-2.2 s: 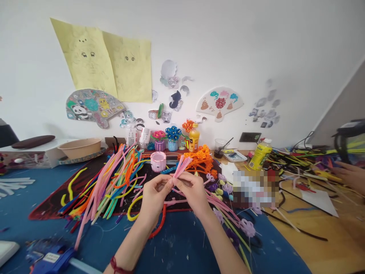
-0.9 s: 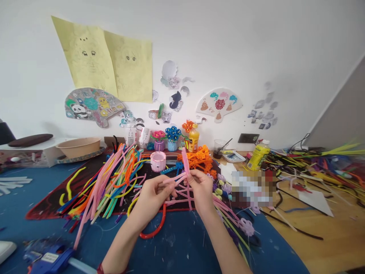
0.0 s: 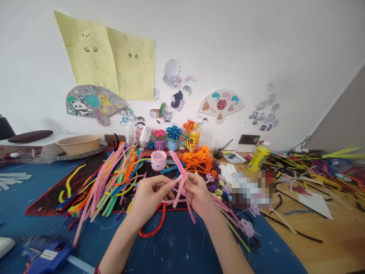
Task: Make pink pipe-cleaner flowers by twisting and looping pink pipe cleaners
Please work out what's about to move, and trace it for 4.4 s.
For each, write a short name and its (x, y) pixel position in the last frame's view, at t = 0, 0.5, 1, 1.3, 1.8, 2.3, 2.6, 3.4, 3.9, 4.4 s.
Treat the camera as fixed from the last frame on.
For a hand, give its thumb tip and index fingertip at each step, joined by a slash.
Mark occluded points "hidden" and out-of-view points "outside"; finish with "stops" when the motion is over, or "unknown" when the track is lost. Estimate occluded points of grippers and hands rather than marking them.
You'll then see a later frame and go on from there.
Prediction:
pink pipe-cleaner bundle (flower): (184, 175) (179, 176) (170, 181) (172, 178) (183, 172) (178, 180) (176, 189) (177, 189) (172, 185) (178, 182)
left hand: (178, 183)/(178, 190) (171, 178)/(168, 172) (170, 174)/(168, 181) (169, 178)/(166, 182) (178, 190)/(181, 191) (175, 182)/(175, 179) (173, 181)/(173, 184) (173, 183)/(173, 188) (169, 180)/(168, 184) (178, 185)/(176, 190)
right hand: (183, 178)/(181, 184) (178, 177)/(178, 182) (174, 182)/(169, 185) (174, 181)/(170, 184) (184, 173)/(181, 177) (179, 180)/(174, 184) (174, 186)/(172, 193) (176, 185)/(175, 188) (191, 187)/(176, 174) (180, 177)/(178, 180)

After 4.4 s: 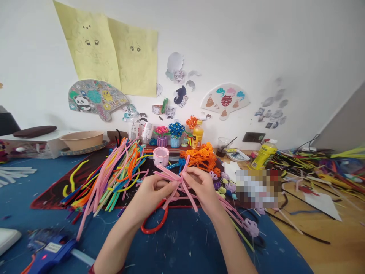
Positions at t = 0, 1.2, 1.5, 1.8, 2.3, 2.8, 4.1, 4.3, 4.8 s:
pink pipe-cleaner bundle (flower): (181, 179) (176, 179) (179, 182) (175, 181) (175, 182) (177, 181) (174, 184) (174, 182) (178, 177)
left hand: (181, 182)/(179, 187) (176, 178)/(173, 189) (179, 181)/(174, 194) (176, 177)/(170, 190) (174, 176)/(172, 182) (177, 177)/(174, 183) (178, 180)/(173, 187) (175, 179)/(172, 186) (179, 179)/(176, 184)
right hand: (183, 174)/(181, 176) (178, 176)/(177, 178) (178, 178)/(179, 182) (182, 174)/(183, 180) (174, 185)/(173, 187) (176, 183)/(177, 189) (172, 188)/(173, 191) (172, 187)/(170, 189) (178, 178)/(176, 183)

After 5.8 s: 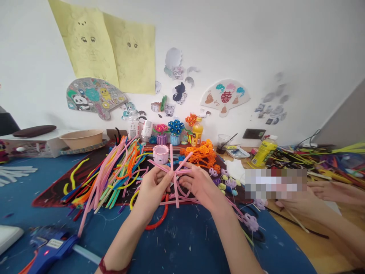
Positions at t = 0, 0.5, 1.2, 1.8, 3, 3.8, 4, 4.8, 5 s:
pink pipe-cleaner bundle (flower): (173, 173) (178, 174) (178, 177) (172, 174) (175, 174) (178, 178) (180, 181) (166, 169) (166, 168)
left hand: (176, 171)/(173, 175) (174, 171)/(174, 174) (181, 176)/(178, 177) (175, 171)/(173, 177) (175, 169)/(174, 181) (181, 180)/(178, 185) (184, 181)/(179, 191) (167, 167)/(168, 177) (166, 166)/(166, 175)
right hand: (189, 168)/(179, 166) (180, 173)/(177, 177) (179, 181)/(178, 166) (173, 187)/(176, 173) (184, 172)/(185, 177) (184, 175)/(186, 176) (187, 172)/(189, 173) (177, 182)/(175, 184) (174, 177)/(174, 183)

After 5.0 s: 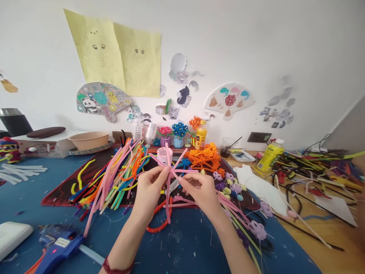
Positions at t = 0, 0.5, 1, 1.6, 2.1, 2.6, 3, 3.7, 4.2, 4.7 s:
pink pipe-cleaner bundle (flower): (171, 170) (167, 170) (170, 171) (182, 175) (184, 177) (185, 177) (183, 179) (182, 180) (181, 181) (179, 174)
left hand: (172, 169)/(172, 177) (167, 169)/(168, 172) (171, 171)/(171, 171) (179, 183)/(180, 186) (184, 196)/(188, 192) (182, 189)/(187, 186) (183, 188)/(180, 196) (181, 182)/(171, 194) (182, 185)/(174, 195) (178, 172)/(174, 181)
right hand: (179, 179)/(179, 186) (169, 169)/(165, 174) (171, 170)/(172, 176) (182, 175)/(183, 179) (183, 176)/(185, 182) (184, 175)/(186, 182) (183, 178)/(184, 182) (183, 178)/(184, 185) (182, 181)/(182, 186) (180, 176)/(179, 179)

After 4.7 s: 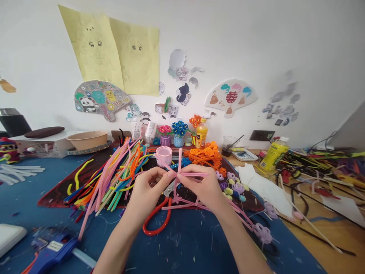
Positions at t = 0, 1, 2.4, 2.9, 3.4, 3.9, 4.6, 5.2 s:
pink pipe-cleaner bundle (flower): (177, 174) (178, 177) (176, 177) (175, 178) (175, 179) (178, 180) (181, 182) (175, 180)
left hand: (176, 172)/(172, 181) (177, 174)/(175, 181) (175, 171)/(167, 188) (172, 170)/(169, 181) (173, 171)/(168, 183) (177, 176)/(176, 185) (174, 187)/(184, 187) (175, 178)/(173, 182)
right hand: (178, 176)/(178, 180) (179, 177)/(179, 181) (178, 177)/(177, 182) (177, 179)/(177, 185) (176, 180)/(175, 186) (178, 181)/(178, 187) (182, 184)/(187, 190) (179, 180)/(176, 188)

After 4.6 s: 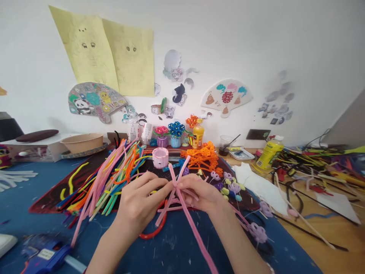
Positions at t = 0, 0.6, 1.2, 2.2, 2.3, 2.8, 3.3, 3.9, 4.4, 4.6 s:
pink pipe-cleaner bundle (flower): (176, 185) (170, 182) (171, 186) (167, 188) (168, 187) (172, 185) (168, 186) (166, 190) (173, 184) (174, 184)
left hand: (168, 190)/(178, 190) (170, 180)/(169, 185) (170, 185)/(167, 189) (170, 186)/(163, 202) (169, 187)/(165, 198) (165, 185)/(167, 189) (169, 185)/(168, 191) (168, 186)/(160, 197) (164, 182)/(162, 180) (169, 186)/(167, 190)
right hand: (177, 187)/(182, 193) (173, 183)/(171, 191) (172, 189)/(171, 196) (171, 190)/(170, 203) (170, 191)/(170, 203) (173, 189)/(171, 195) (170, 188)/(169, 198) (197, 168)/(176, 182) (172, 185)/(174, 196) (175, 189)/(173, 193)

